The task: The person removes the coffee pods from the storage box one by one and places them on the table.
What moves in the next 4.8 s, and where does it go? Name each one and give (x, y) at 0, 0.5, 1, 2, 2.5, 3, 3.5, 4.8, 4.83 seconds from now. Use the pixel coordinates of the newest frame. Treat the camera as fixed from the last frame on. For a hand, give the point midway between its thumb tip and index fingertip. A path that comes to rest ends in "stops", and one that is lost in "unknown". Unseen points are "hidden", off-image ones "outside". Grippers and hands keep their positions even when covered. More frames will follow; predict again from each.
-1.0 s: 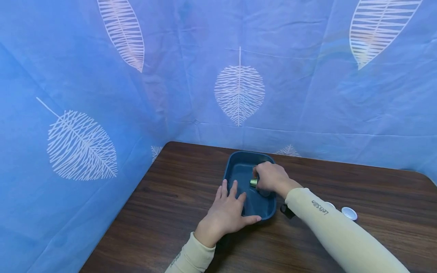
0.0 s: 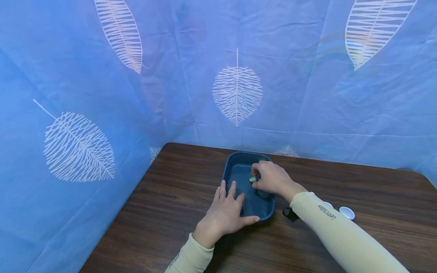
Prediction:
green coffee pod with white lid: (254, 180) (258, 179) (261, 182) (270, 188) (278, 193) (298, 205) (316, 211) (322, 226) (322, 226)
right hand: (258, 182) (259, 180) (261, 184) (272, 190) (279, 196) (299, 208) (319, 214) (323, 230) (323, 230)

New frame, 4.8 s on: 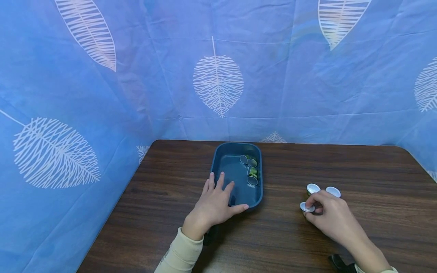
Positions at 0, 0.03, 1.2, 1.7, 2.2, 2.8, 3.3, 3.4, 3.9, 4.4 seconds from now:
green coffee pod with white lid: (307, 208) (307, 208) (311, 208) (314, 207) (315, 208) (316, 208) (313, 209) (313, 209) (313, 209) hidden
right hand: (310, 212) (310, 212) (314, 213) (314, 212) (314, 209) (315, 210) (299, 205) (294, 204) (268, 187) (248, 168)

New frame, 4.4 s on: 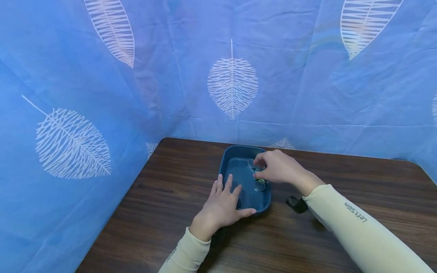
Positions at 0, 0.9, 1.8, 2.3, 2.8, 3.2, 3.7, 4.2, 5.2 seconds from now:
green coffee pod with white lid: (259, 167) hidden hidden hidden hidden (245, 168) (244, 167) (246, 166) (251, 167)
right hand: (258, 172) (249, 158) (253, 162) (252, 166) (249, 168) (248, 170) (246, 167) (247, 167) (253, 170)

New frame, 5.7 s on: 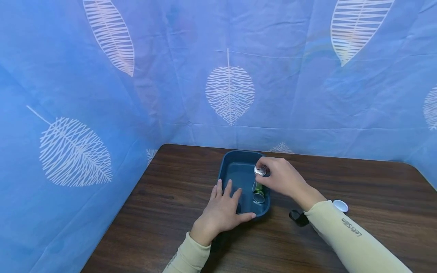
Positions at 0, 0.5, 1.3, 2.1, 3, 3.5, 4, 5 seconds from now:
green coffee pod with white lid: (260, 171) (266, 174) (276, 180) (282, 185) (295, 194) (322, 203) (348, 212) (346, 225)
right hand: (262, 174) (267, 176) (278, 182) (284, 189) (297, 196) (323, 207) (349, 218) (347, 227)

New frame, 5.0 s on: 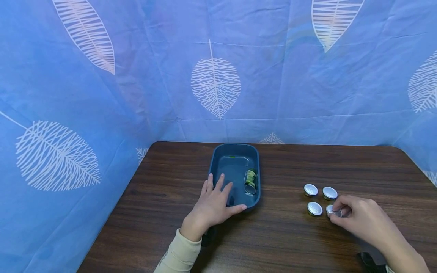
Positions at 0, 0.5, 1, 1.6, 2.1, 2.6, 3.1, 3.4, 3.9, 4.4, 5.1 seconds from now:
green coffee pod with white lid: (251, 178) (251, 178) (251, 178) (251, 178) (251, 178) (251, 178) (251, 178) (251, 178) (249, 178) (247, 179) (249, 187)
right hand: (335, 213) (337, 212) (339, 209) (321, 197) (296, 189) (280, 191) (261, 180) (255, 177) (251, 179) (250, 180) (250, 184)

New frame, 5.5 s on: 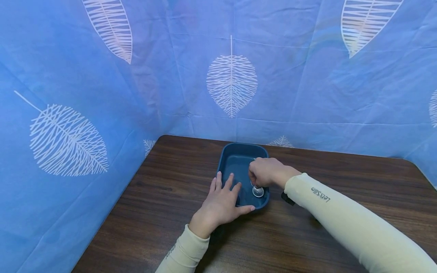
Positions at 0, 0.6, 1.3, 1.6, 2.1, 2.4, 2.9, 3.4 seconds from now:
green coffee pod with white lid: (258, 191) (256, 192) (249, 187) (250, 186) (246, 184) (247, 181) (249, 177) (251, 176)
right hand: (260, 185) (259, 184) (255, 182) (255, 181) (252, 178) (249, 179) (251, 182) (254, 181)

